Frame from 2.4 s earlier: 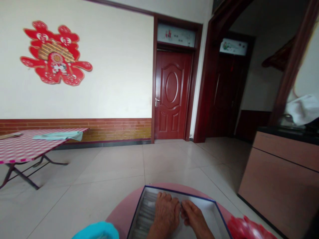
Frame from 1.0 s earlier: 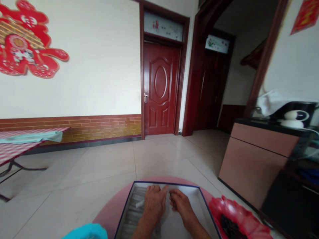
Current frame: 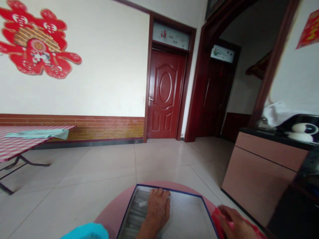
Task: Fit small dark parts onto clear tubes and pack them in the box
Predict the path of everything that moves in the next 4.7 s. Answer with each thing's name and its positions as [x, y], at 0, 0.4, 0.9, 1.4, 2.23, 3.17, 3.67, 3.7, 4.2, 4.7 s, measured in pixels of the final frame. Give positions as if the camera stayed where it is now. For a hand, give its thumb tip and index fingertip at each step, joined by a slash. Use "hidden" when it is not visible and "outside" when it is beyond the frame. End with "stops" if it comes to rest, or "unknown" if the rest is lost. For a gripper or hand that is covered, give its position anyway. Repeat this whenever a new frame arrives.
clear plastic tube: [163, 198] [170, 195] [168, 191] [167, 189] [165, 200] [169, 199] [177, 194] [178, 193] stops
left hand: [167, 199]/[171, 196] [168, 195]/[172, 192] [167, 195]/[170, 192] [163, 189]/[166, 190] [161, 196]/[163, 200] outside unknown
right hand: [214, 211]/[211, 207] [172, 199]/[168, 192] [169, 200]/[169, 189] [173, 199]/[168, 192] [172, 204]/[167, 199] [173, 203]/[168, 197] [176, 192]/[174, 191] [176, 191]/[175, 191] [182, 191]/[176, 190] [178, 190]/[170, 199]

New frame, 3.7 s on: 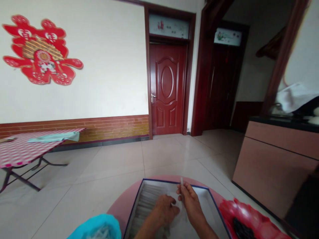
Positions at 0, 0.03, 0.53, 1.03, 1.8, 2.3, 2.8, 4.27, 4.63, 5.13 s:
clear plastic tube: [182, 187] [183, 186] [187, 185] [184, 185] [192, 188] [178, 210] [176, 207] [172, 194] [154, 191] [157, 193]
right hand: [181, 185]/[179, 184] [181, 184]/[180, 184] [187, 183]/[181, 183] [183, 183]/[175, 192] [188, 183]/[187, 184] [183, 211]/[181, 216] [183, 210]/[181, 217] [178, 199]/[176, 206] [162, 195]/[158, 194] [162, 197]/[158, 195]

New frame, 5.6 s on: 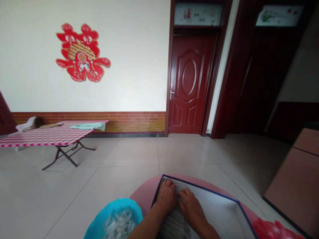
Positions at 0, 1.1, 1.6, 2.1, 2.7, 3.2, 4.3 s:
left hand: [175, 191]/[177, 191] outside outside outside outside/[183, 207] outside/[182, 208] unknown
right hand: [182, 200]/[177, 196] outside/[207, 231] outside/[206, 228] outside/[208, 231] outside/[208, 232] outside/[208, 233] outside/[207, 232]

